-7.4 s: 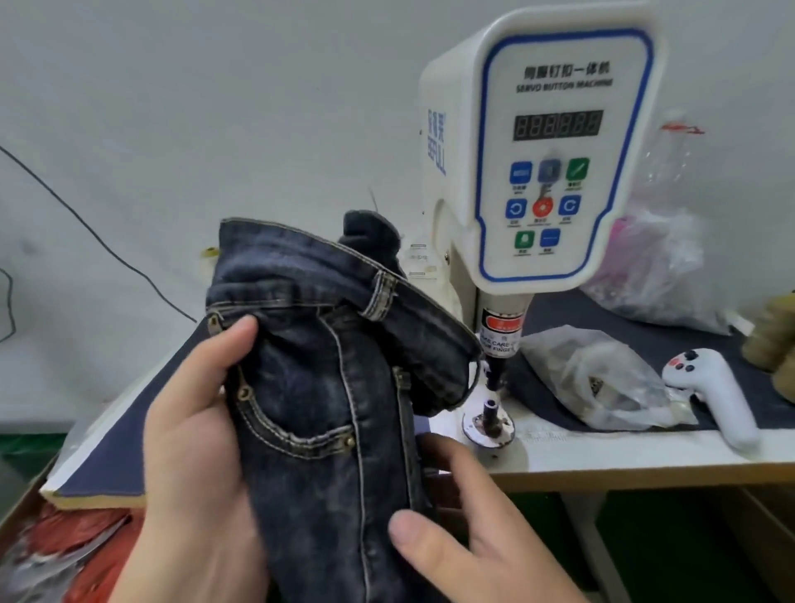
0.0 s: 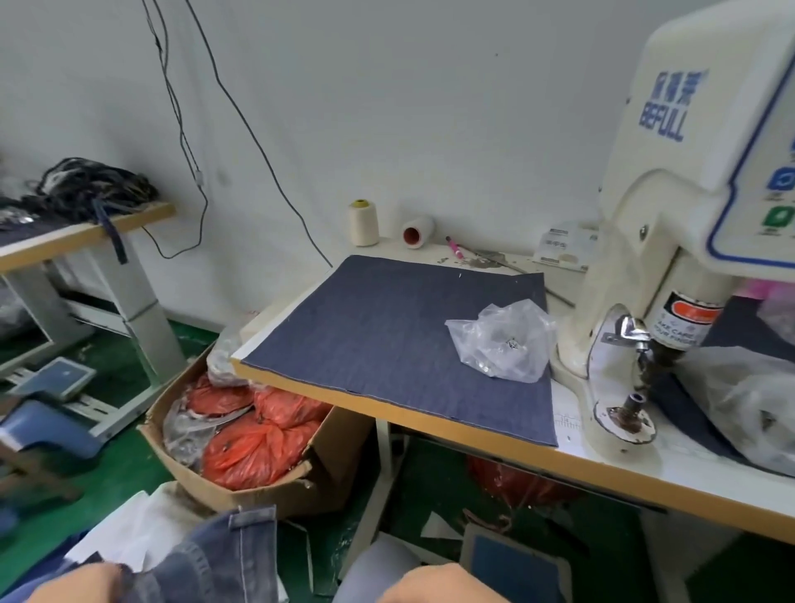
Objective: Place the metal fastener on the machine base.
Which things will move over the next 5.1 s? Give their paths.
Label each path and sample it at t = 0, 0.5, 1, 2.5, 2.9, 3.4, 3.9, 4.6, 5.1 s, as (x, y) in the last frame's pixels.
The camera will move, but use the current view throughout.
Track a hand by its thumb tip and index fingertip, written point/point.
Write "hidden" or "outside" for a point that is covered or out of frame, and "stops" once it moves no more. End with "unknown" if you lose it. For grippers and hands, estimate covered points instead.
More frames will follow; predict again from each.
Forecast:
faded blue jeans: hidden hidden (326, 337) (432, 186) (415, 303) (387, 268) (396, 332) (406, 341) (405, 352)

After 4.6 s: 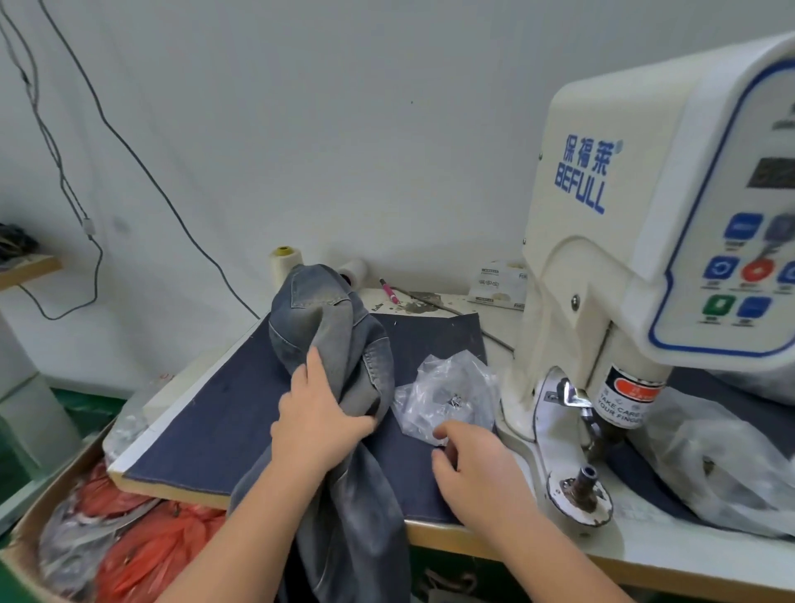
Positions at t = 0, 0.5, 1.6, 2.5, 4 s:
left hand: (376, 418)/(319, 350) (326, 407)/(340, 382) (467, 395)/(460, 384) (464, 397)/(460, 394) (580, 459)/(570, 480)
right hand: (436, 442)/(431, 438) (441, 481)/(448, 484) (438, 486)/(444, 482) (447, 476)/(451, 484) (683, 500)/(684, 501)

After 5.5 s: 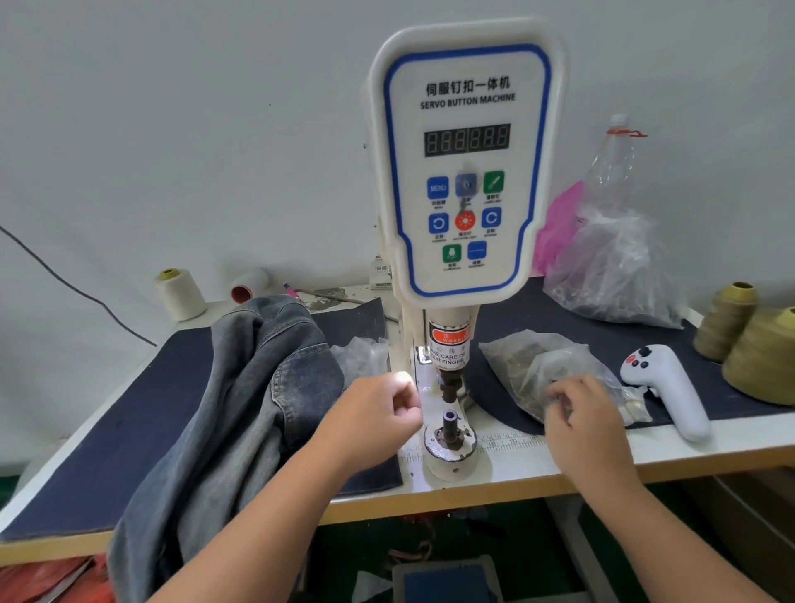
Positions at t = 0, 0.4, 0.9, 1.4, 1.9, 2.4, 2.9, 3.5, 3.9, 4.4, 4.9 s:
small metal rivet cap: hidden hidden hidden hidden hidden (553, 378) (542, 380) (454, 404) (451, 405) (449, 402) hidden
left hand: (414, 413)/(413, 421) (362, 415)/(366, 414) (361, 412)/(364, 411) (362, 412)/(364, 413) (362, 411)/(364, 413) (359, 413)/(362, 414) (360, 414)/(361, 416) (360, 413)/(360, 417) (360, 414)/(360, 417) (361, 413)/(361, 417) (308, 303)/(310, 297)
right hand: (558, 405)/(546, 402) (556, 390)/(552, 401) (565, 386)/(563, 393) (564, 383)/(553, 388) (554, 384)/(551, 387) (561, 380)/(553, 384) (540, 386)/(535, 389) (450, 411)/(445, 412) (440, 420)/(445, 415) (446, 419)/(436, 404) (461, 436)/(439, 414)

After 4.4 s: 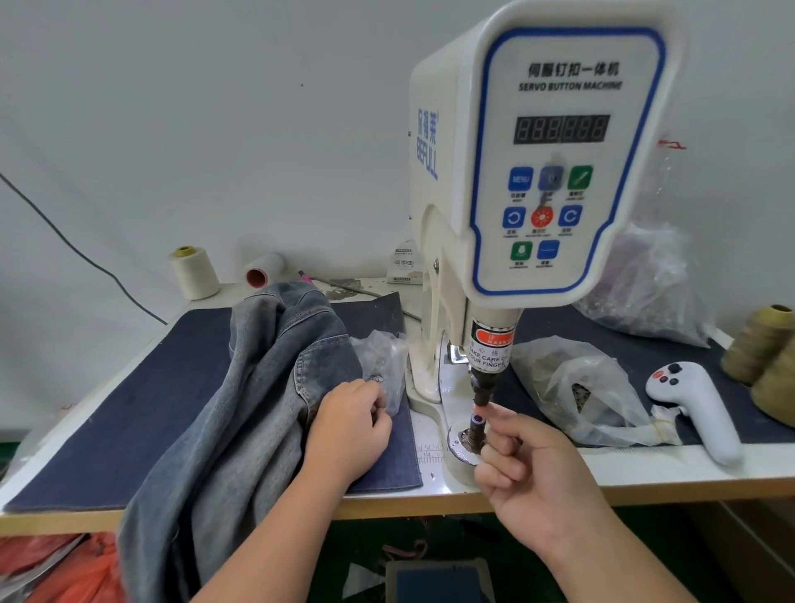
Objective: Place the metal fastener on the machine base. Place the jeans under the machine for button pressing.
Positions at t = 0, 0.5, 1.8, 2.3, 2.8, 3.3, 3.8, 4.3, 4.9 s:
faded blue jeans: (255, 420) (255, 420) (265, 471) (340, 495) (414, 518) (559, 536) (568, 514) (586, 530) (567, 530)
left hand: (380, 408)/(380, 412) (338, 292)/(339, 286) unknown
right hand: (480, 422)/(464, 406) (494, 441)/(468, 417) (365, 510)/(371, 497) unknown

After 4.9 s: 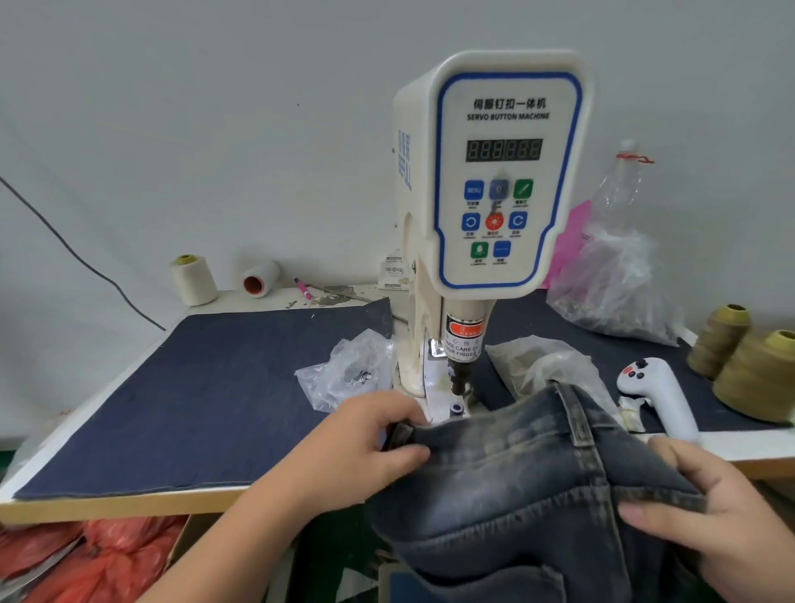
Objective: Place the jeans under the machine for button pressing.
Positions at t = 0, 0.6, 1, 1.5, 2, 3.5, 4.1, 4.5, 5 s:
faded blue jeans: (528, 497) (486, 503) (518, 516) (471, 485) (472, 465) (480, 472) stops
left hand: (432, 452)/(427, 447) (474, 412)/(459, 415) (473, 560)/(496, 529) (419, 430)/(417, 432) (423, 390)/(419, 394) (438, 414)/(469, 401) (440, 411)/(471, 403) (440, 410)/(466, 400) (446, 412)/(465, 401)
right hand: (616, 522)/(678, 504) (517, 486)/(509, 458) (545, 451)/(535, 445) (508, 407)/(506, 404) (496, 379)/(499, 378) (493, 365)/(492, 368) stops

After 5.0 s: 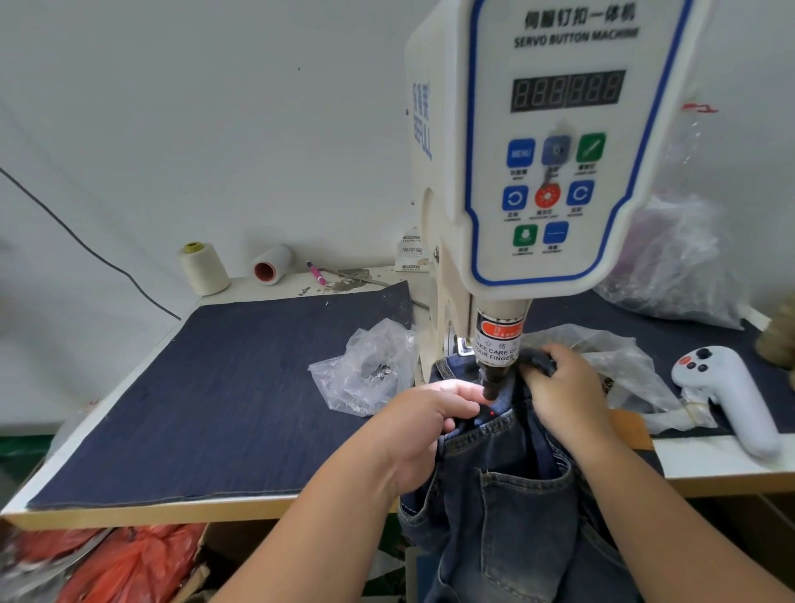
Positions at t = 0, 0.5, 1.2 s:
left hand: (475, 417)/(499, 406) (497, 397)/(503, 391) (487, 399)/(499, 399)

